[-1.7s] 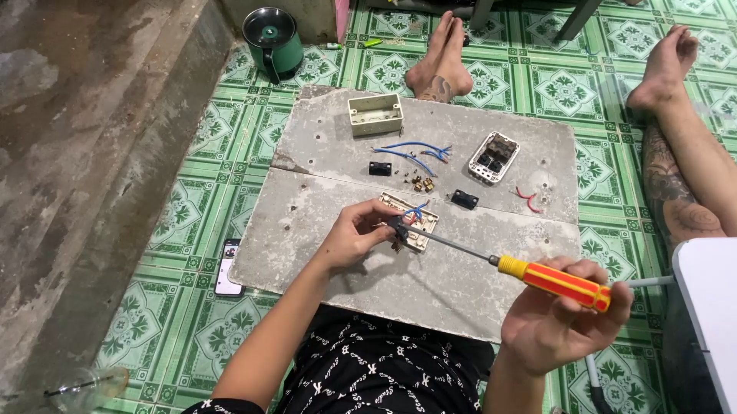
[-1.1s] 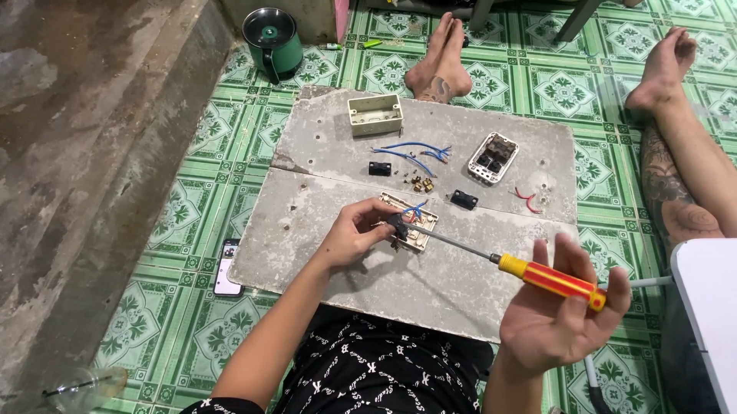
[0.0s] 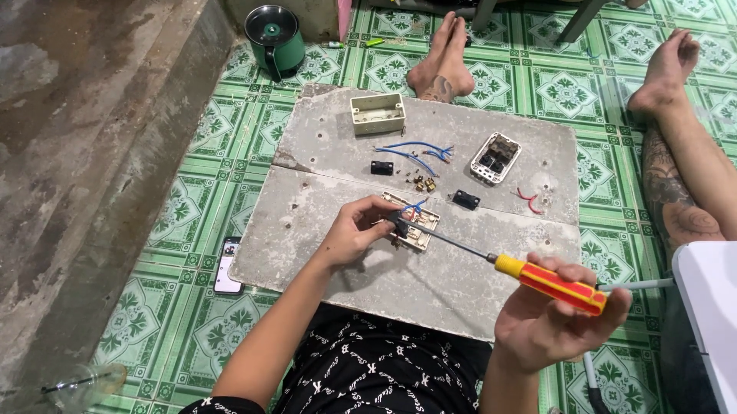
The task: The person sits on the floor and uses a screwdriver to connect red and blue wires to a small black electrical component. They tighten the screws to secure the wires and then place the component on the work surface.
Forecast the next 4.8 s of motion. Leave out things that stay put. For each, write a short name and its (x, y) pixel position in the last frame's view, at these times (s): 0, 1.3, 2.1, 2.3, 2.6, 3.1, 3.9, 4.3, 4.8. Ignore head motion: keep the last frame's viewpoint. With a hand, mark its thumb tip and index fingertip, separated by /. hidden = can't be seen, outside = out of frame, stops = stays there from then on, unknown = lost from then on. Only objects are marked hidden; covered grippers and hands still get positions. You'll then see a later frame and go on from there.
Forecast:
red and yellow screwdriver: (521, 270) (474, 196) (624, 151) (578, 154) (662, 178) (561, 158) (558, 160) (540, 159) (530, 160)
small black component with red and blue wires: (400, 224) (397, 209) (439, 169) (445, 164) (452, 180) (446, 206) (441, 203) stops
left hand: (394, 226)/(400, 213) (391, 222)/(400, 200) (432, 167)/(443, 152) (437, 162)/(448, 148) (443, 182)/(454, 170) (436, 202)/(456, 193) (431, 200)/(449, 189) (430, 193)/(445, 181) (433, 197)/(451, 182)
right hand: (563, 306)/(621, 293) (462, 204)/(455, 192) (599, 136)/(621, 124) (543, 143)/(547, 126) (724, 141)/outside (601, 113)/(623, 121) (594, 113)/(634, 115) (572, 137)/(602, 125) (527, 154)/(577, 109)

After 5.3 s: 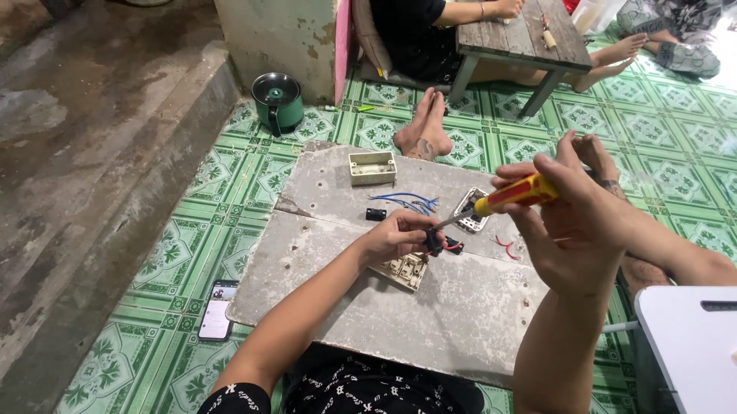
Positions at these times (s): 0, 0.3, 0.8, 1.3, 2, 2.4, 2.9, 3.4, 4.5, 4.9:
red and yellow screwdriver: (501, 200) (500, 200) (500, 199) (506, 196) (502, 187) (504, 190) (505, 188) (504, 184) stops
left hand: (426, 238)/(443, 229) (426, 236)/(441, 225) (424, 234)/(440, 223) (423, 233)/(437, 224) (423, 232)/(439, 222) (421, 229)/(436, 219) stops
right hand: (511, 203)/(541, 157) (503, 208)/(530, 169) (514, 205)/(536, 165) (526, 196)/(547, 165) (536, 179)/(550, 146) (525, 196)/(545, 158) (520, 189)/(554, 146) (545, 173)/(557, 139) (542, 177)/(552, 146) (546, 175)/(554, 144)

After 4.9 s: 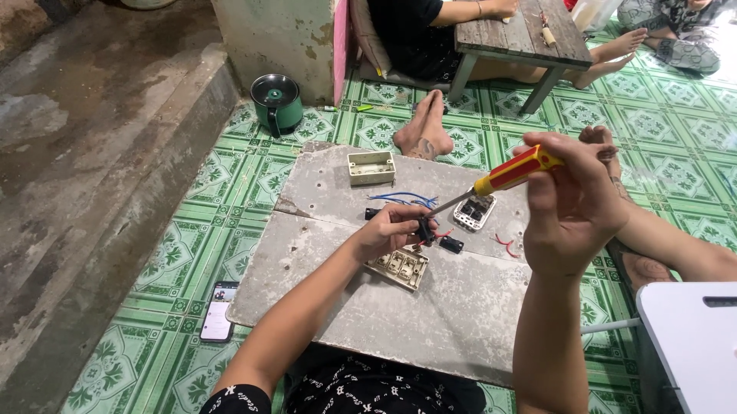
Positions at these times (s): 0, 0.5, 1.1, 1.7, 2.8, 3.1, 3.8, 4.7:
right hand: (539, 173)/(547, 142) (543, 172)/(547, 148) (522, 183)/(544, 151) (527, 175)/(548, 138) (543, 174)/(549, 133) (532, 168)/(547, 134) (524, 169)/(543, 136) (540, 172)/(551, 129)

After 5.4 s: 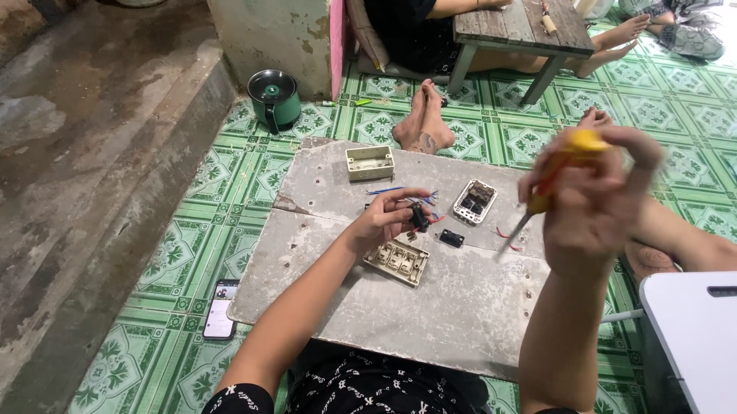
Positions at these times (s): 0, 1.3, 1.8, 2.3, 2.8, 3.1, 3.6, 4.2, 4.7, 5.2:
red and yellow screwdriver: (544, 193) (434, 199) (434, 194) (431, 198) (426, 195) (430, 189) (432, 187) (430, 186) (429, 188) (457, 182)
small black component with red and blue wires: (418, 216) (412, 205) (409, 202) (399, 201) (396, 192) (404, 186) (406, 185) (410, 182) (411, 185) (436, 182)
left hand: (413, 215)/(430, 194) (410, 201)/(414, 185) (406, 194)/(417, 186) (397, 190)/(415, 172) (387, 186)/(401, 163) (395, 181)/(401, 171) (399, 182)/(399, 176) (409, 189)/(407, 181) (410, 186)/(410, 182) (397, 220)/(397, 219)
right hand: (562, 178)/(599, 142) (417, 209)/(421, 196) (415, 205)/(419, 192) (410, 205)/(402, 186) (398, 205)/(396, 183) (407, 199)/(404, 179) (407, 197)/(409, 179) (414, 196)/(415, 178) (415, 199)/(418, 180) (441, 196)/(442, 179)

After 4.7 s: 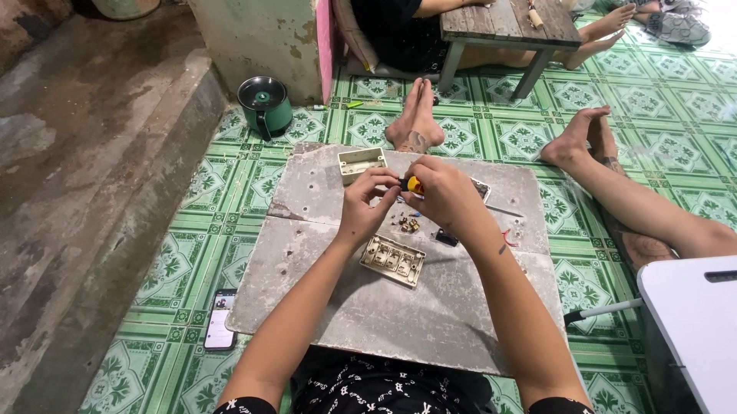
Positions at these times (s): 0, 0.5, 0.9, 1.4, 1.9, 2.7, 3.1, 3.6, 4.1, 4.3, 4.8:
red and yellow screwdriver: (420, 187) (447, 180) (445, 178) (431, 189) (439, 186) (442, 182) (453, 174) (450, 174) (450, 176) (447, 177) (467, 176)
small black component with red and blue wires: (402, 185) (427, 181) (422, 183) (404, 205) (403, 203) (412, 193) (417, 181) (412, 180) (412, 181) (411, 182) (416, 187)
left hand: (401, 186)/(401, 182) (392, 220)/(391, 219) (403, 211)/(407, 178) (406, 220)/(406, 201) (410, 214)/(409, 197) (415, 213)/(409, 169) (410, 206)/(396, 156) (406, 198)/(400, 174) (403, 194)/(398, 183) (401, 192)/(398, 182) (405, 196)/(403, 185)
right hand: (407, 198)/(409, 180) (433, 195)/(433, 177) (421, 191)/(425, 180) (417, 199)/(419, 194) (420, 196)/(424, 186) (427, 191)/(425, 184) (429, 178)/(428, 174) (422, 178)/(422, 175) (424, 179)/(420, 172) (422, 181)/(418, 173) (441, 182)/(439, 167)

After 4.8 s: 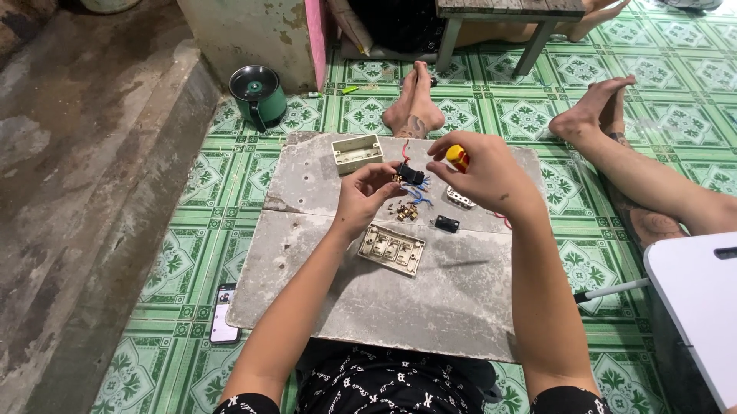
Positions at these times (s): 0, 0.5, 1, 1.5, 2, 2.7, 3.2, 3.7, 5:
red and yellow screwdriver: (461, 160) (435, 169) (455, 158) (457, 157) (557, 174) (542, 168) (424, 180) stops
small black component with red and blue wires: (410, 174) (404, 172) (411, 179) (411, 181) (415, 188) (416, 190) (403, 178) (404, 186) (400, 189)
left hand: (398, 184)/(396, 173) (397, 182)/(393, 170) (405, 189)/(403, 177) (403, 187)/(402, 174) (406, 193)/(404, 183) (406, 196)/(404, 184) (394, 181)/(389, 169) (407, 189)/(403, 172) (409, 202)/(410, 177)
right hand: (434, 168)/(431, 152) (408, 185)/(409, 167) (423, 181)/(421, 144) (430, 171)/(424, 147) (676, 127)/(622, 159) (530, 128)/(532, 161) (403, 191)/(392, 166) (406, 201)/(404, 184) (421, 194)/(415, 189)

